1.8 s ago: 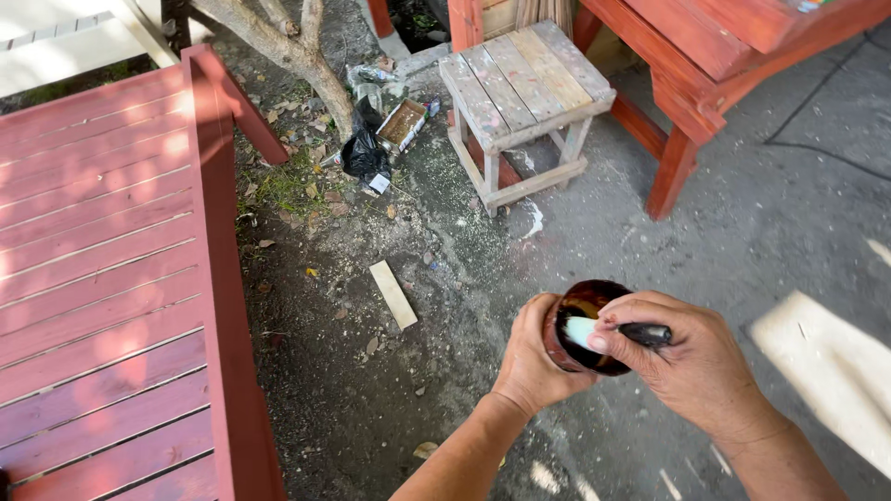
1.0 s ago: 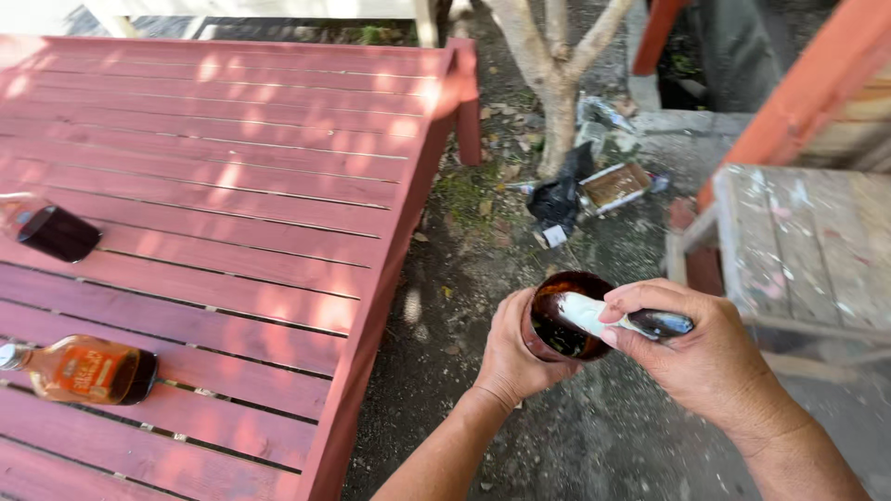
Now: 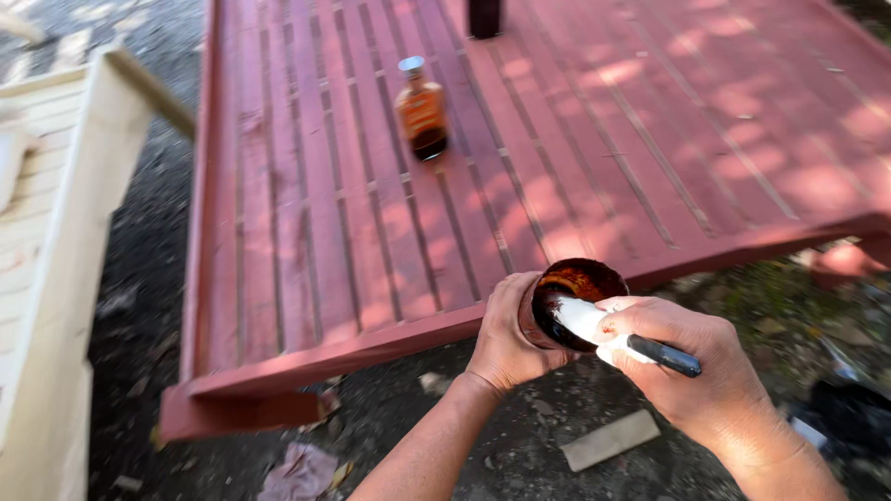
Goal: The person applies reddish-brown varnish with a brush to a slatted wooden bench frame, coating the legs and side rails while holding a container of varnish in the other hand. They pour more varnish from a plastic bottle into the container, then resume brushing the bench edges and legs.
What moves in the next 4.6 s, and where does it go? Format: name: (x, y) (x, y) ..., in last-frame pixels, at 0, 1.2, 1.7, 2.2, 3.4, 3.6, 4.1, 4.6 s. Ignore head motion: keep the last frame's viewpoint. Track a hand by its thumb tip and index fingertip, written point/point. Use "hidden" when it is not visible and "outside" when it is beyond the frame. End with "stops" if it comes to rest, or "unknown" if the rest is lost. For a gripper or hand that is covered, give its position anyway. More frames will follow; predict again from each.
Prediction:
dark red varnish cup: (574, 306) (263, 420) (232, 402) (241, 397) (224, 396) (207, 404) (171, 403) (161, 405)
paintbrush with black handle and white wrap: (617, 335) (250, 429) (229, 445) (251, 396) (263, 303) (220, 382) (210, 402) (225, 437)
left hand: (577, 356)/(541, 274) (294, 448)/(230, 414) (263, 431)/(212, 399) (272, 430)/(223, 384) (255, 432)/(211, 388) (240, 435)/(194, 397) (215, 423)/(159, 405) (207, 420)/(144, 407)
right hand: (607, 354)/(604, 328) (261, 445)/(240, 438) (249, 447)/(219, 459) (261, 409)/(241, 403) (266, 312)/(270, 289) (245, 384)/(217, 389) (235, 404)/(209, 413) (239, 455)/(221, 454)

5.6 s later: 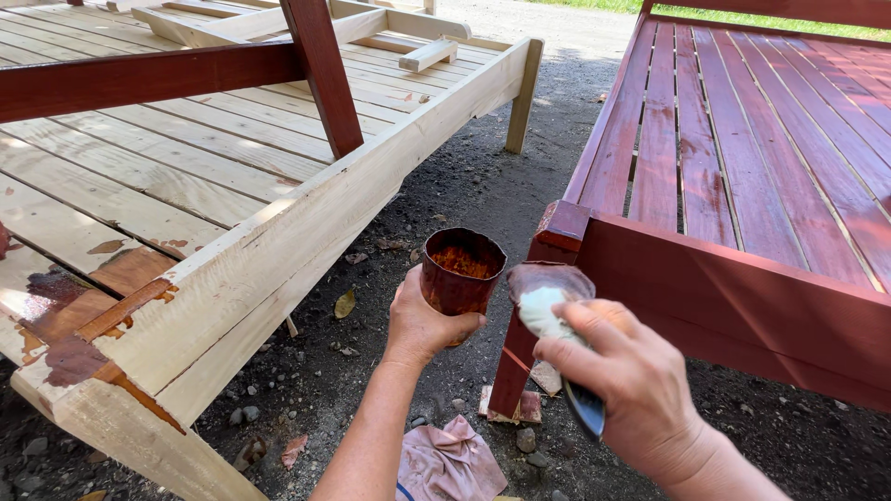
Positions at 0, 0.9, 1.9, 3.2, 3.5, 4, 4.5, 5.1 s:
dark red varnish cup: (461, 273) (458, 271) (448, 318) (424, 302) (430, 291) (451, 308) (438, 338) (450, 328)
paintbrush with black handle and white wrap: (560, 337) (639, 295) (501, 445) (522, 348) (550, 311) (539, 383) (495, 442) (518, 413)
left hand: (482, 320)/(435, 264) (477, 319)/(426, 259) (469, 364)/(421, 308) (445, 349)/(390, 296) (453, 337)/(396, 285) (471, 350)/(415, 298) (458, 385)/(405, 327) (469, 373)/(414, 318)
right hand: (564, 362)/(547, 342) (609, 309)/(621, 293) (509, 478)/(493, 455) (523, 374)/(513, 358) (543, 328)/(546, 319) (543, 401)/(534, 387) (499, 472)/(483, 451) (530, 440)/(514, 424)

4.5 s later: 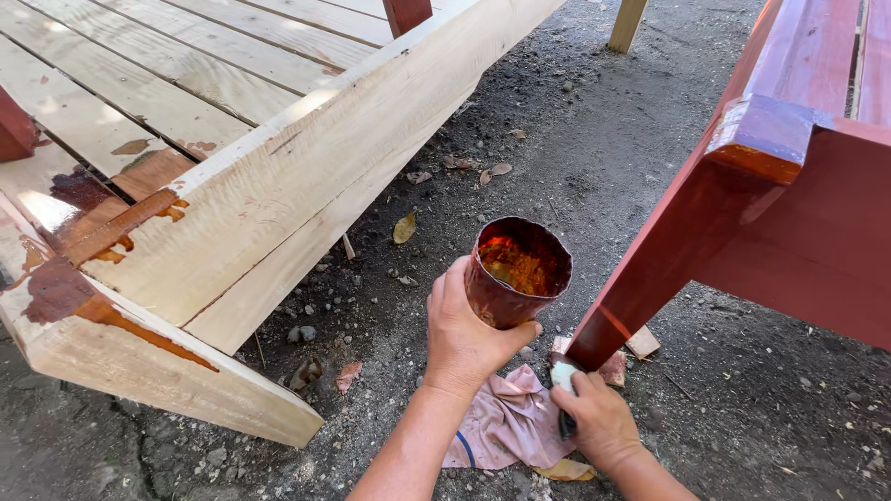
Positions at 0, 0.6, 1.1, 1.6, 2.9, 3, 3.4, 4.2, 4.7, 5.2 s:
dark red varnish cup: (517, 271) (532, 260) (560, 238) (543, 237) (533, 289) (532, 290) (535, 307) (522, 331) (523, 335) (543, 306)
paintbrush with black handle and white wrap: (565, 387) (602, 364) (824, 233) (848, 237) (665, 316) (659, 321) (644, 323) (610, 371) (611, 374) (657, 317)
left hand: (536, 329)/(477, 255) (551, 316)/(488, 245) (588, 295)/(513, 229) (572, 302)/(491, 228) (568, 347)/(491, 281) (565, 347)/(486, 282) (565, 363)/(493, 292) (551, 382)/(483, 317) (554, 387)/(487, 320) (574, 361)/(505, 291)
right hand: (567, 418)/(552, 394) (612, 395)/(595, 376) (800, 260)/(826, 235) (852, 237)/(890, 235) (668, 317)/(691, 317) (666, 326)/(686, 321) (657, 322)/(669, 321) (599, 360)/(615, 357) (602, 359)/(616, 355) (667, 316)/(679, 311)

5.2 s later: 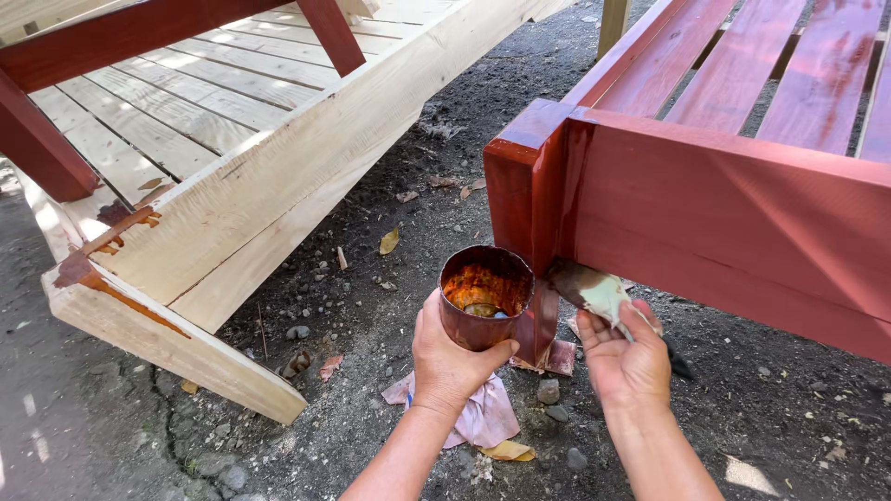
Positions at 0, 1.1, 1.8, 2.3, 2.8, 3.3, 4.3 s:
dark red varnish cup: (484, 296) (458, 267) (450, 226) (420, 144) (440, 122) (425, 85) (487, 142)
paintbrush with black handle and white wrap: (617, 309) (616, 272) (679, 162) (641, 190) (622, 264) (690, 249) (573, 199)
left hand: (513, 345)/(452, 284) (489, 315)/(421, 259) (484, 277)/(411, 224) (466, 195)/(382, 149) (485, 173)/(401, 132) (464, 144)/(382, 101) (509, 188)/(466, 137)
right hand: (622, 306)/(641, 303) (604, 260)/(622, 254) (684, 154)/(708, 132) (632, 193)/(664, 175) (626, 259)/(652, 258) (678, 258)/(704, 252) (507, 284)/(530, 268)

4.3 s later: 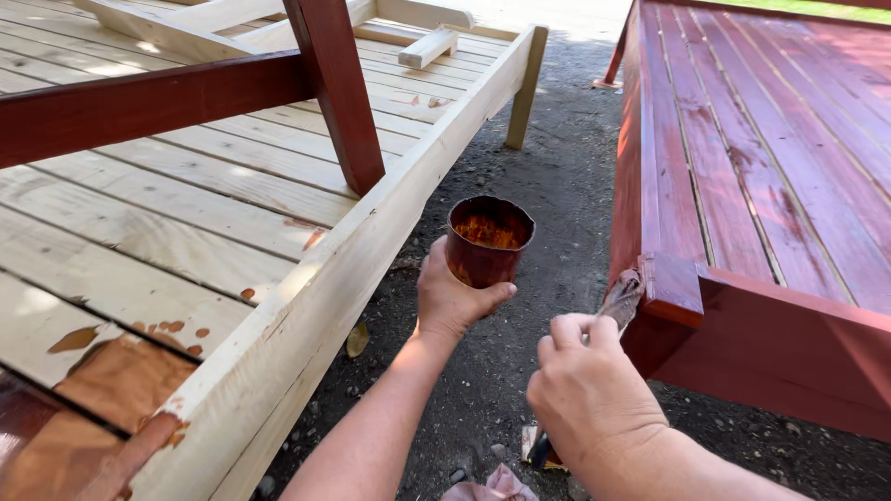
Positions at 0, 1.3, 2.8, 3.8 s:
dark red varnish cup: (487, 242) (493, 246) (500, 271) (489, 288)
paintbrush with black handle and white wrap: (614, 313) (624, 319) (576, 400) (526, 472)
left hand: (515, 289)/(460, 235) (513, 294)/(460, 239) (517, 317)/(467, 262) (505, 339)/(455, 276)
right hand: (562, 400)/(577, 380) (613, 364)/(598, 359) (559, 437)/(546, 440) (518, 478)/(520, 477)

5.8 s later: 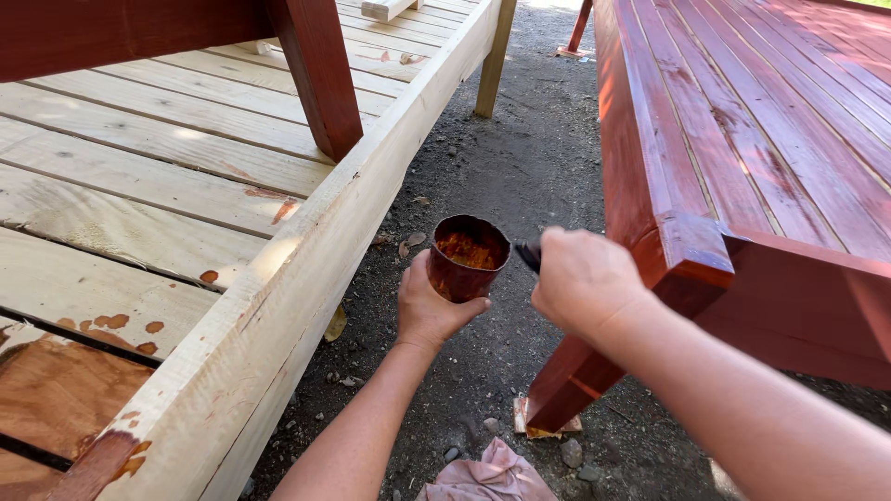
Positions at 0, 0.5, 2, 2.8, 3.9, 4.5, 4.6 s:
dark red varnish cup: (466, 257) (481, 248) (441, 270) (506, 209) (529, 181) (524, 174) (521, 176)
paintbrush with black handle and white wrap: (536, 259) (516, 188) (499, 407) (664, 193) (828, 183) (714, 170) (696, 165)
left hand: (487, 304)/(437, 252) (503, 293)/(451, 244) (465, 312)/(416, 267) (531, 259)/(475, 201) (562, 237)/(505, 173) (554, 235)/(495, 167) (551, 235)/(490, 168)
right hand: (551, 278)/(558, 268) (552, 204)/(559, 187) (489, 431)/(489, 401) (656, 184)/(678, 167) (791, 194)/(802, 175) (722, 183)/(702, 155) (702, 193)/(678, 168)

